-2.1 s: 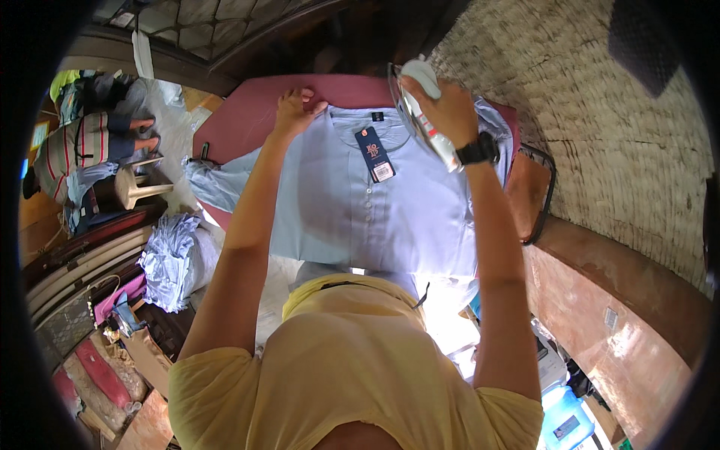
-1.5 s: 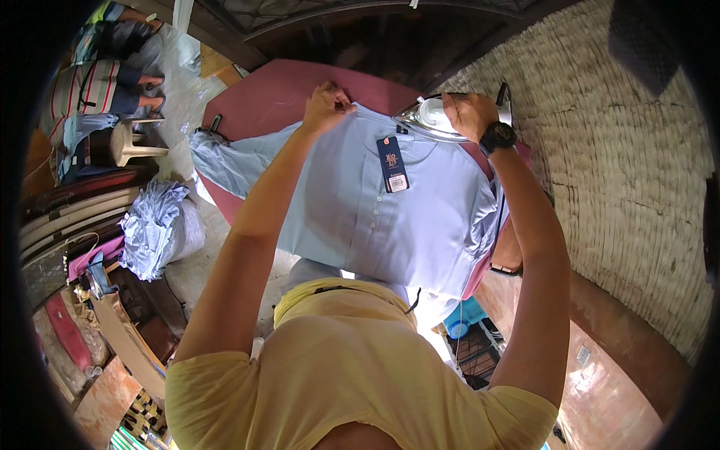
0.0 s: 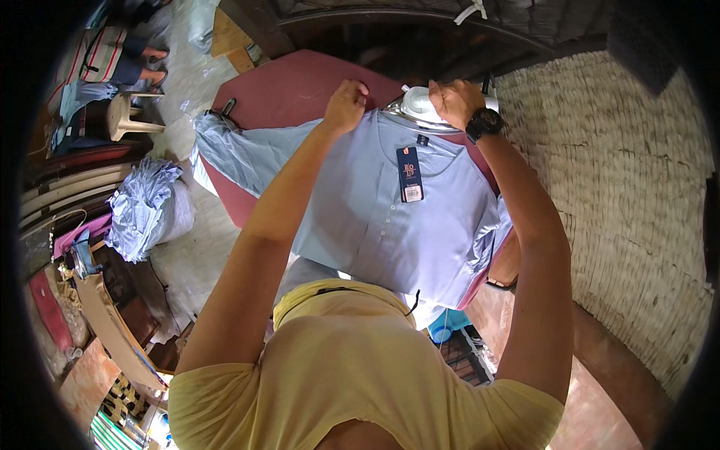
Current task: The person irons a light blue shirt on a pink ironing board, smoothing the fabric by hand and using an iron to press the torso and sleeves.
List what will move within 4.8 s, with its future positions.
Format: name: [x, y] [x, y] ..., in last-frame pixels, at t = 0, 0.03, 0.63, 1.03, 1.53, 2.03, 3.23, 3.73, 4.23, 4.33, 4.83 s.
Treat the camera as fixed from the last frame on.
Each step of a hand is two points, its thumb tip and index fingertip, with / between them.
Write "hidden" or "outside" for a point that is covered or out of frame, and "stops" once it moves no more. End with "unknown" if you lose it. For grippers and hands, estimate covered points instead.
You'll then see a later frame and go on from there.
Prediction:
white clothes iron: [436, 108] [438, 104] [458, 201] [456, 197] [453, 190] [442, 202] [400, 151] [398, 149] [440, 243] [434, 255] [448, 222]
dark blue hang tag: [409, 174] [409, 174] [409, 174] [411, 178] [423, 126] [430, 93] stops
left hand: [361, 94]/[363, 92] [361, 93]/[363, 91] [417, 129]/[415, 120] [407, 175]/[401, 147] [413, 104]/[415, 107] [370, 112]/[370, 92] [369, 98]/[363, 98] [324, 123]/[318, 112] [390, 193]/[399, 164] stops
right hand: [430, 81]/[437, 94] [432, 79]/[439, 92] [450, 178]/[468, 195] [446, 178]/[465, 189] [445, 171]/[464, 184] [432, 185]/[453, 191] [379, 145]/[402, 138] [376, 147]/[398, 135] [435, 230]/[449, 236] [429, 248]/[441, 253] [451, 201]/[461, 213]

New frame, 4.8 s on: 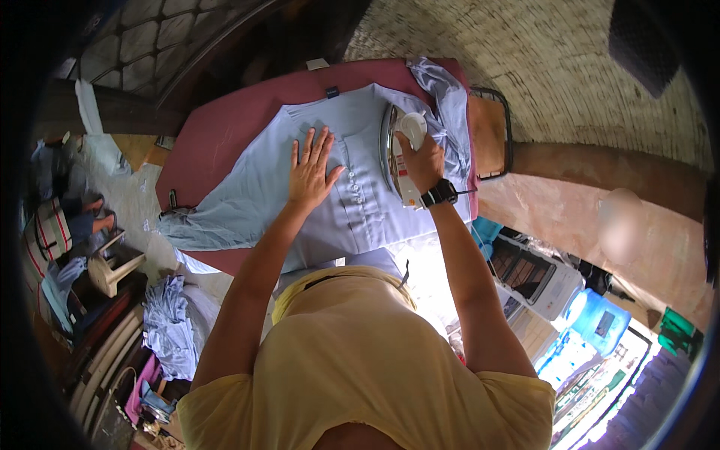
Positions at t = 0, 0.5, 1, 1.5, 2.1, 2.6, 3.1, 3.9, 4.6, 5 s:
light blue shirt: [354, 186] [354, 186] [354, 186] [344, 177] [351, 171] [345, 170] [347, 184] [338, 202] [347, 172] [355, 173]
white clothes iron: [407, 152] [427, 189] [448, 221] [442, 269] [336, 282] [301, 284] [287, 280] [283, 288] [246, 223] [264, 237]
left hand: [342, 165]/[331, 134] [364, 183]/[360, 151] [314, 205]/[310, 190] [268, 244]/[251, 245] [266, 244]/[255, 250] [236, 217]/[236, 220] [239, 237]/[238, 237] [217, 252]/[211, 251] [247, 155]/[240, 153] [244, 158]/[236, 151]
right hand: [396, 133]/[414, 137] [404, 182]/[427, 176] [429, 222]/[443, 201] [415, 225]/[426, 204] [320, 275]/[327, 248] [289, 285]/[293, 257] [283, 273]/[297, 253] [280, 287]/[292, 266] [256, 170]/[279, 168] [274, 187]/[295, 182]

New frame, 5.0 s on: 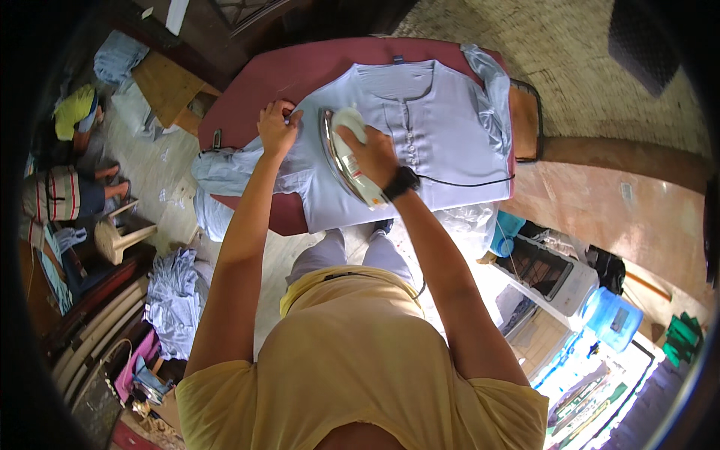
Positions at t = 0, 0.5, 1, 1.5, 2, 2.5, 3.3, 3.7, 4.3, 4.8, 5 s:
light blue shirt: [407, 141] [397, 144] [397, 144] [397, 144] [397, 144] [397, 144] [391, 154] [391, 156] [381, 197] [303, 154] [308, 152]
white clothes iron: [352, 152] [469, 169] [483, 130] [521, 178] [531, 191] [542, 128] stops
left hand: [298, 113]/[291, 105] [411, 164]/[413, 137] [402, 167]/[401, 136] [402, 163]/[400, 134] [394, 162]/[395, 136] [321, 210]/[310, 199] [298, 120]/[287, 110] [282, 128]/[275, 123] [148, 275]/[142, 280] [205, 111]/[195, 103] [313, 78]/[313, 64]
right hand: [340, 132]/[355, 136] [468, 149]/[471, 157] [454, 107]/[461, 121] [504, 170]/[500, 173] [523, 182]/[523, 183] [526, 102]/[527, 109] [503, 80]/[520, 68] [501, 61]/[510, 58] [570, 97]/[558, 89] [493, 79]/[506, 87] [492, 86]/[509, 89]

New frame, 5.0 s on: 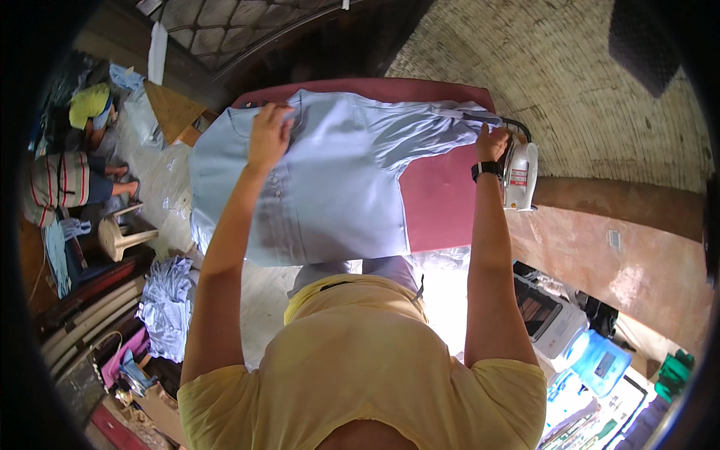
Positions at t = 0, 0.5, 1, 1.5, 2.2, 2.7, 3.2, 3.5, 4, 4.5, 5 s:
light blue shirt: [295, 183] [296, 184] [281, 184] [281, 187] [273, 186] [281, 187] [281, 191] [279, 190] [283, 189] [279, 196] [273, 194]
left hand: [291, 119]/[290, 106] [306, 99]/[302, 92] [391, 233]/[390, 230] [385, 193]/[389, 184] [399, 96]/[400, 93] [410, 145]/[409, 142] [401, 165]/[403, 159] [407, 188]/[415, 173] [400, 169]/[406, 158] [392, 206]/[406, 188] [370, 119]/[366, 110]
right hand: [480, 124]/[498, 127] [472, 137]/[479, 133] [465, 118]/[468, 108] [446, 140]/[455, 144] [445, 138]/[447, 131] [453, 129]/[451, 115] [471, 117]/[468, 112] [477, 145]/[474, 137] [447, 138]/[442, 133] [478, 152]/[474, 145] [399, 151]/[398, 145]

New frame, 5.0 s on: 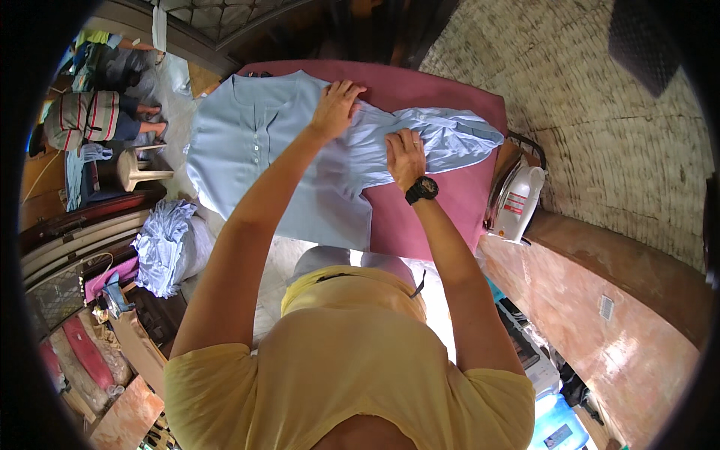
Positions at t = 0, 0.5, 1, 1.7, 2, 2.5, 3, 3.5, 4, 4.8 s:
left hand: [364, 105]/[362, 95] [365, 98]/[362, 88] [348, 97]/[338, 88] [373, 128]/[380, 102] [378, 176]/[379, 166] [367, 190]/[380, 179] [385, 202]/[388, 183] [393, 204]/[395, 180] [379, 131]/[381, 123] [401, 151]/[408, 123]
right hand: [388, 144]/[388, 138] [392, 136]/[410, 116] [378, 129]/[385, 106] [383, 138]/[393, 114] [394, 147]/[396, 124] [391, 165]/[397, 130] [372, 147]/[367, 126] [385, 140]/[383, 121] [391, 165]/[385, 145] [393, 181]/[406, 161]

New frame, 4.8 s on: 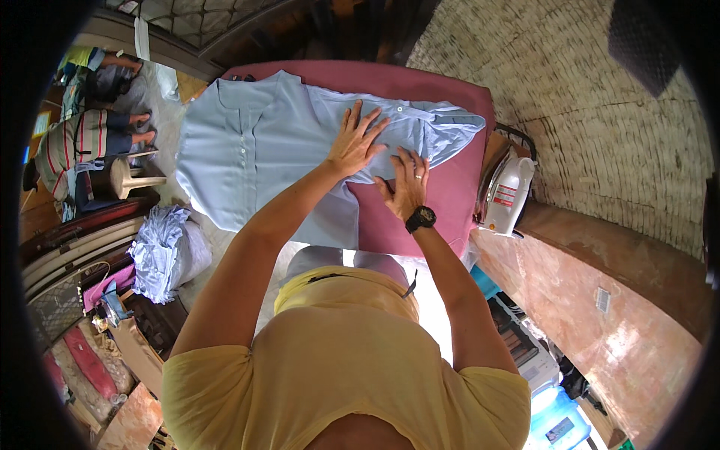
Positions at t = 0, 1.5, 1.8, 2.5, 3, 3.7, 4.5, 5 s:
white clothes iron: [506, 193] [369, 120] [384, 141] [358, 113] [349, 123] [331, 94] [352, 149] [351, 164]
left hand: [384, 148]/[390, 119] [337, 87]/[335, 83] [346, 92]/[339, 86] [319, 91]/[314, 85] [318, 89]/[308, 84] [345, 199]/[348, 177] [339, 198]/[347, 189] [317, 87]/[314, 77]
right hand: [378, 178]/[390, 157] [353, 112]/[385, 113] [370, 127]/[399, 135] [343, 111]/[371, 107] [335, 120]/[361, 114] [311, 80]/[346, 80] [335, 131]/[365, 133] [336, 158]/[366, 155]

